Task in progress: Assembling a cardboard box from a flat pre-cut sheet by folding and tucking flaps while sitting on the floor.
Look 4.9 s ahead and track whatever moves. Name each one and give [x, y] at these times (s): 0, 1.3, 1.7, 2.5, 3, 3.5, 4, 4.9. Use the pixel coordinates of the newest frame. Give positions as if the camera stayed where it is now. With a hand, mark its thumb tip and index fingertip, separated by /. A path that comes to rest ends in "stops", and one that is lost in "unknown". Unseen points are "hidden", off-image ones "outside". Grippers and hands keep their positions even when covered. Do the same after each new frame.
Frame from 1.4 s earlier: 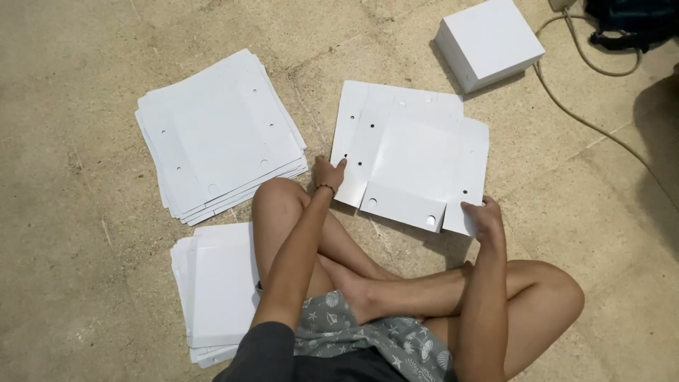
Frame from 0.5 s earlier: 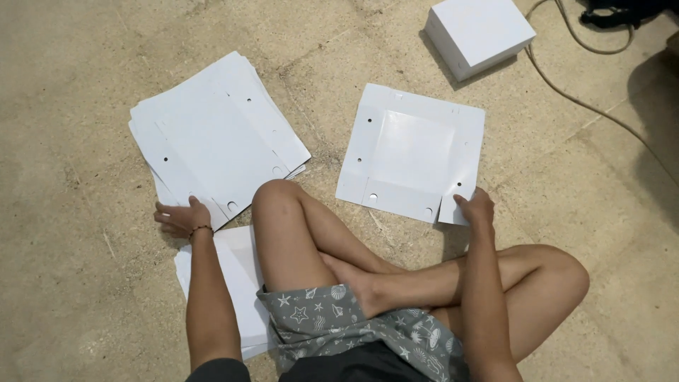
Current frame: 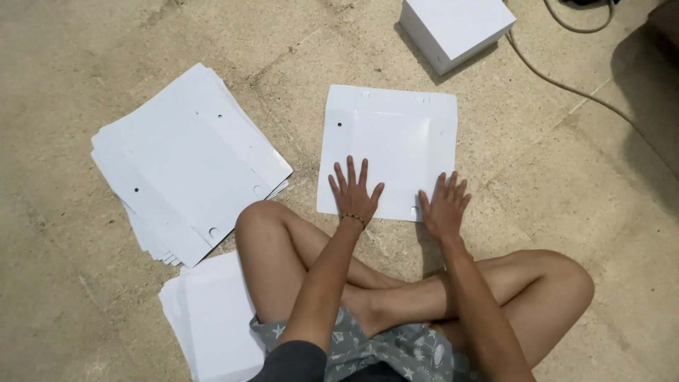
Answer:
left hand: [383, 184]/[365, 162] [384, 183]/[365, 161] [381, 184]/[363, 157] [383, 183]/[364, 157] [385, 179]/[366, 158] [385, 181]/[367, 158] [386, 180]/[367, 158] [370, 136]/[353, 117]
right hand: [420, 190]/[443, 176] [410, 173]/[431, 157] [411, 125]/[430, 105] [412, 110]/[434, 92] [407, 173]/[431, 157] [410, 125]/[431, 112] [414, 115]/[437, 103] [408, 187]/[421, 168]

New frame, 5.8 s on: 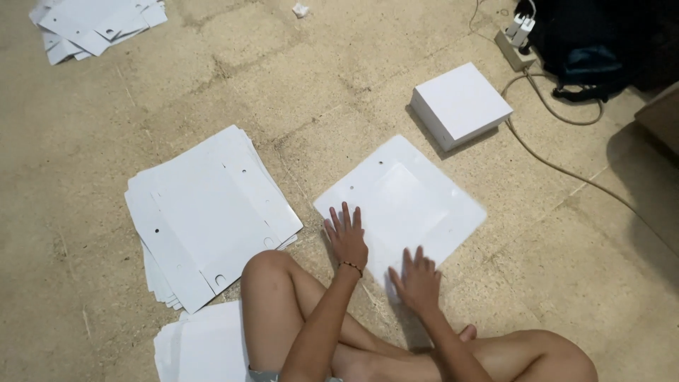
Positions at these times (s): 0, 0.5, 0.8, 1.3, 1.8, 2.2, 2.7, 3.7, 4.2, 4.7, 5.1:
white and grey pre-cut cardboard sheet: [401, 207] [383, 218] [385, 223] [392, 228] [397, 217] [392, 219] [394, 220] [408, 241] [412, 223] [392, 224] [396, 223]
left hand: [363, 229]/[357, 210] [379, 233]/[363, 213] [374, 234]/[365, 215] [380, 236]/[374, 215] [391, 178]/[369, 165] [398, 188]/[384, 171] [402, 252]/[389, 227] [345, 241]/[342, 234] [347, 237]/[345, 228] [329, 234]/[326, 233] [358, 266]/[349, 226]
right hand: [389, 270]/[406, 250] [411, 235]/[427, 219] [385, 204]/[396, 189] [391, 245]/[398, 224] [419, 242]/[439, 226] [417, 243]/[436, 227] [418, 242]/[437, 226] [463, 263]/[474, 265] [441, 287]/[442, 286] [390, 282]/[400, 261] [433, 277]/[458, 264]

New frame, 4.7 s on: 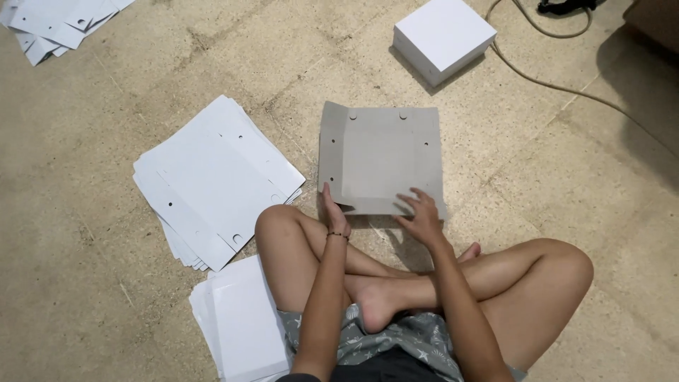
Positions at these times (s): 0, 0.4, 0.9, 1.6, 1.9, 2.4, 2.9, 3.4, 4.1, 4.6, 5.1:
left hand: [325, 178]/[323, 181] [359, 205]/[344, 169] [372, 214]/[369, 171] [347, 200]/[343, 168] [333, 204]/[317, 177] [393, 196]/[380, 175] stops
right hand: [392, 216]/[398, 195] [434, 208]/[457, 192] [409, 210]/[408, 185] [404, 209]/[406, 188] [447, 200]/[452, 196] [418, 194]/[433, 185] [409, 122]/[425, 109] [409, 167]/[426, 153] [410, 173]/[427, 158] [408, 133]/[427, 120] [409, 138]/[427, 124]

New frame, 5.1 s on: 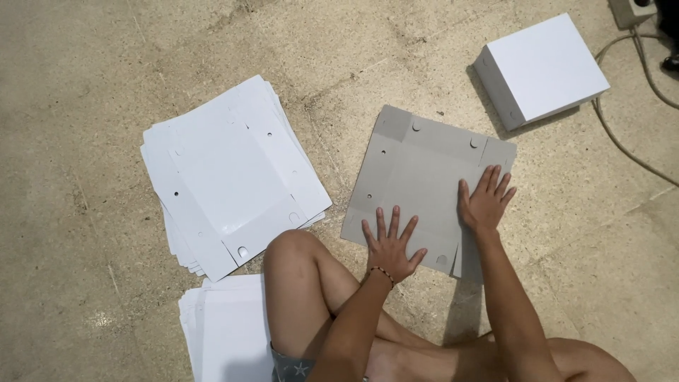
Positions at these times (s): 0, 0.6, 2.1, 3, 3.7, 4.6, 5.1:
left hand: [424, 250]/[415, 218] [424, 250]/[413, 217] [418, 160]/[396, 129] [415, 168]/[385, 143] [405, 216]/[367, 196] [424, 234]/[410, 209] [421, 235]/[408, 210]
right hand: [463, 180]/[490, 168] [444, 231]/[469, 214] [432, 234]/[465, 212] [430, 235]/[464, 213] [431, 236]/[464, 212] [443, 229]/[468, 212] [417, 160]/[432, 141]

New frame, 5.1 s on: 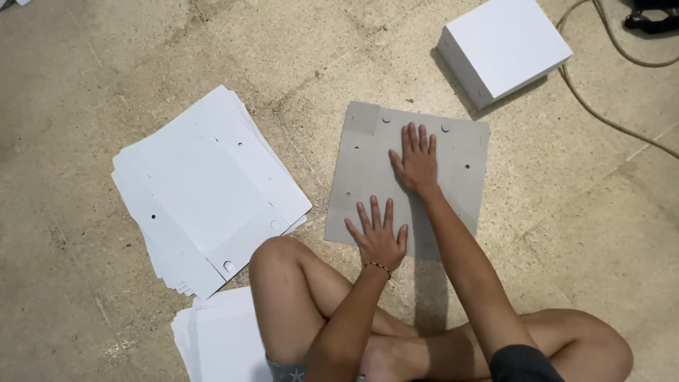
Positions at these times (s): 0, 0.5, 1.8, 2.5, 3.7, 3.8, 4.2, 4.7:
white and grey pre-cut cardboard sheet: [408, 179] [410, 178] [407, 182] [420, 199] [409, 177] stops
left hand: [404, 225]/[389, 201] [401, 224]/[390, 199] [372, 242]/[352, 215] [375, 248]/[380, 213] [421, 245]/[397, 212] stops
right hand: [392, 151]/[405, 129] [431, 207]/[447, 183] [436, 210]/[452, 189] [451, 257]/[457, 233] [426, 140]/[450, 126] [426, 130]/[450, 117] [421, 222]/[443, 204] [426, 152]/[447, 139]

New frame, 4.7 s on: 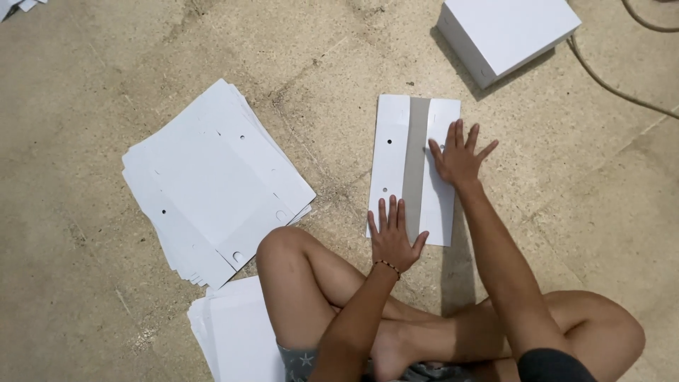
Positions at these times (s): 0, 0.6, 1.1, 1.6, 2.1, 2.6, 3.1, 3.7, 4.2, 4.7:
white and grey pre-cut cardboard sheet: [415, 168] [418, 168] [417, 167] [419, 167] [418, 164] [419, 165] [421, 165] [437, 184] [433, 193] [429, 194]
left hand: [427, 233]/[402, 202] [424, 237]/[403, 204] [428, 233]/[403, 202] [429, 232]/[405, 200] [430, 230]/[405, 200] [431, 230]/[406, 200] [429, 233]/[409, 199] [416, 240]/[413, 210] [410, 224]/[402, 201] [416, 152]/[402, 130]
right hand: [432, 138]/[454, 124] [424, 226]/[448, 208] [433, 134]/[455, 121] [430, 214]/[455, 197] [429, 171]/[451, 156] [434, 180]/[456, 161] [431, 214]/[454, 195] [420, 213]/[443, 190] [410, 234]/[410, 209] [406, 237]/[407, 213]

